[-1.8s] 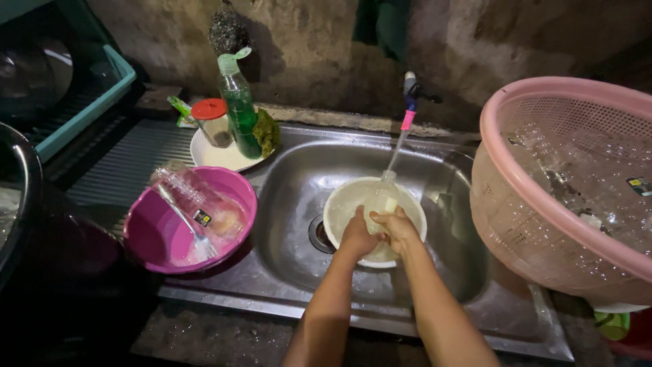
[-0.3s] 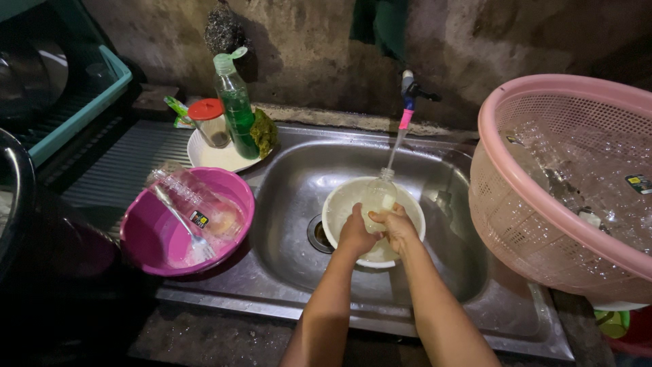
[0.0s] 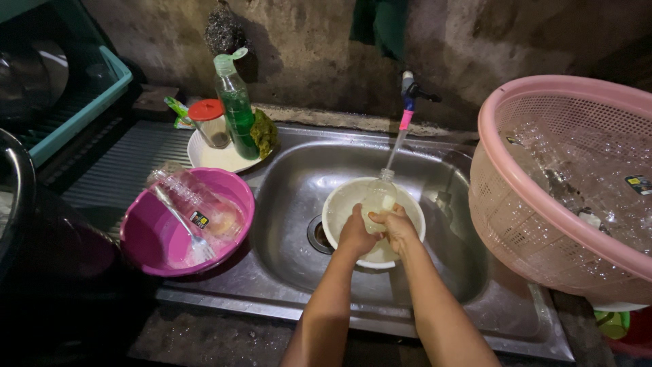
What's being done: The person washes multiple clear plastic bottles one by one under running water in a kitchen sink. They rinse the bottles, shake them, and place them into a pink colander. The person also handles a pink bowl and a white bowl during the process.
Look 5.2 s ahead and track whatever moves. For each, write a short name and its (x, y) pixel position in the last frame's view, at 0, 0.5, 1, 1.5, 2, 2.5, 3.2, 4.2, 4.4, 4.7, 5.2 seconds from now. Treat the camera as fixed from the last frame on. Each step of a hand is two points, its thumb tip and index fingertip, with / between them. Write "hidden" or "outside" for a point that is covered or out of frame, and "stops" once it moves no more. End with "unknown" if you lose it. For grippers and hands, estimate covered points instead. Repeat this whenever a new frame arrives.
left hand: (383, 238)/(357, 203) (382, 238)/(357, 204) (382, 238)/(357, 202) (383, 238)/(358, 203) (383, 239)/(359, 204) (384, 240)/(360, 203) (380, 225)/(358, 201) (321, 196)/(327, 200) stops
right hand: (372, 216)/(386, 203) (372, 216)/(387, 203) (372, 213)/(383, 202) (368, 208)/(388, 201) (366, 209)/(386, 202) (365, 208)/(385, 201) (368, 206)/(387, 202) (383, 197)/(376, 191) (393, 191)/(386, 185) (403, 184)/(379, 182) (400, 183)/(373, 183)

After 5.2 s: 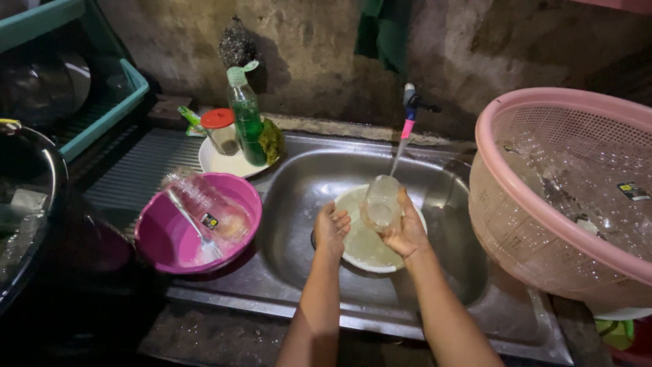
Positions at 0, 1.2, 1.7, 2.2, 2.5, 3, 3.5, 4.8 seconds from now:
left hand: (331, 204)/(337, 207) (377, 245)/(360, 217) stops
right hand: (404, 191)/(378, 191) (371, 216)/(387, 210) stops

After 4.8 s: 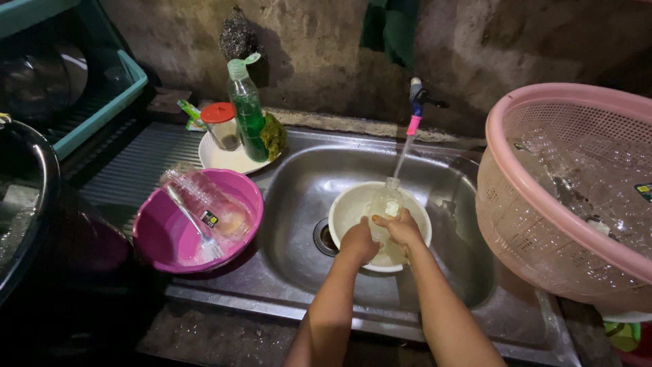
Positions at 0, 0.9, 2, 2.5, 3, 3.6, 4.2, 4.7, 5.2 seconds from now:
clear plastic bottle with white label: (385, 211) (385, 210) (382, 203) (379, 208) (385, 202) (395, 201) (383, 209) (384, 208) (389, 203)
left hand: (381, 246)/(364, 218) (381, 245)/(366, 219) (340, 202)/(340, 201) (358, 195)/(369, 190) (355, 193)/(371, 189) (357, 192)/(371, 188) (369, 215)/(371, 217) (370, 216)/(369, 215) (378, 222)/(368, 212)
right hand: (374, 218)/(391, 210) (371, 217)/(394, 209) (398, 199)/(389, 193) (398, 194)/(377, 198) (411, 187)/(378, 195) (417, 186)/(384, 191) (375, 208)/(394, 206) (374, 209)/(390, 204) (378, 210)/(399, 201)

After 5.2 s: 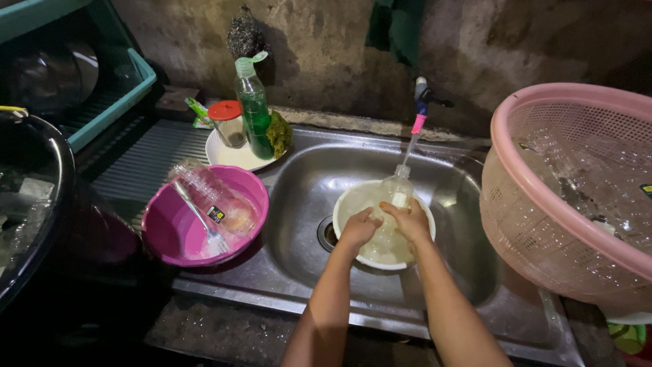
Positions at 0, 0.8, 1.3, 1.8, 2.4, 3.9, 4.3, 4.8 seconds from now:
clear plastic bottle with white label: (393, 200) (395, 199) (394, 199) (394, 199) (383, 204) (385, 203) (386, 200) (634, 143)
left hand: (382, 219)/(372, 209) (386, 222)/(372, 210) (385, 223)/(372, 210) (385, 222)/(372, 210) (349, 197)/(360, 205) (358, 201)/(367, 196) (362, 206)/(378, 199) (597, 219)/(589, 187)
right hand: (382, 207)/(403, 198) (382, 206)/(403, 196) (381, 206)/(404, 196) (381, 207)/(400, 196) (404, 190)/(395, 192) (406, 195)/(379, 196) (418, 187)/(393, 189) outside

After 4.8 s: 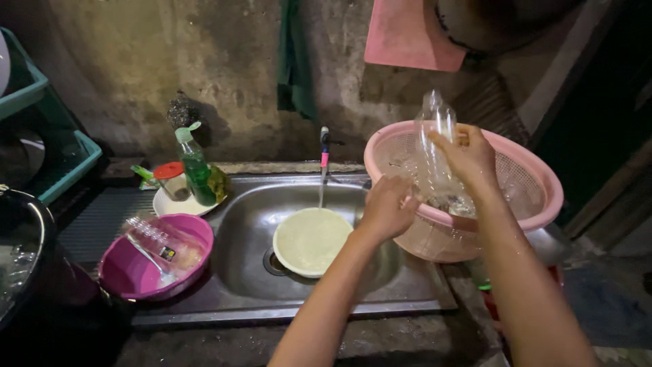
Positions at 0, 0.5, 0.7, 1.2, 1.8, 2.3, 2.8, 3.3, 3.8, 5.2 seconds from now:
clear plastic bottle with white label: (437, 151) (444, 191) hidden hidden hidden (438, 193) stops
clear plastic bottle with black and yellow sticker: (163, 244) (163, 244) (163, 244) (148, 249) (129, 230) (299, 241) (285, 234) (255, 249) (251, 245) (315, 226)
left hand: (415, 199)/(411, 180) (409, 216)/(410, 191) (365, 213)/(360, 195) (179, 243)/(130, 252) (156, 220)/(102, 236) (266, 231)/(215, 234) (285, 254)/(265, 238) (264, 249)/(236, 253) (265, 247)/(241, 253) (317, 256)/(293, 231)
right hand: (430, 135)/(453, 129) (422, 165)/(441, 149) (373, 172)/(378, 169) (243, 262)/(246, 258) (266, 256)/(268, 254) (319, 226)/(316, 222) (328, 225)/(326, 223) (308, 235)/(293, 240) (308, 234)/(294, 237) (308, 236)/(324, 232)

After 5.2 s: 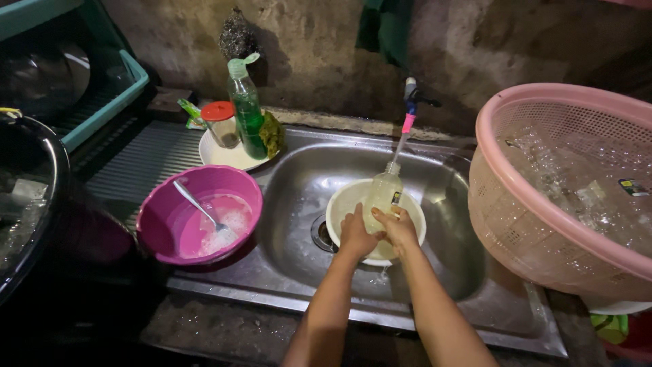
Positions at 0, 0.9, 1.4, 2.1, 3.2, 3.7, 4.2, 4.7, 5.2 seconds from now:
left hand: (383, 236)/(357, 202) (382, 236)/(360, 203) (380, 236)/(360, 203) (333, 201)/(337, 200) (351, 190)/(358, 181) (368, 199)/(366, 195) (379, 232)/(358, 212) (381, 235)/(357, 215) (383, 236)/(358, 213)
right hand: (374, 211)/(392, 207) (378, 218)/(397, 206) (377, 216)/(397, 206) (395, 199)/(391, 191) (406, 191)/(380, 194) (392, 192)/(382, 186) (372, 197)/(390, 186) stops

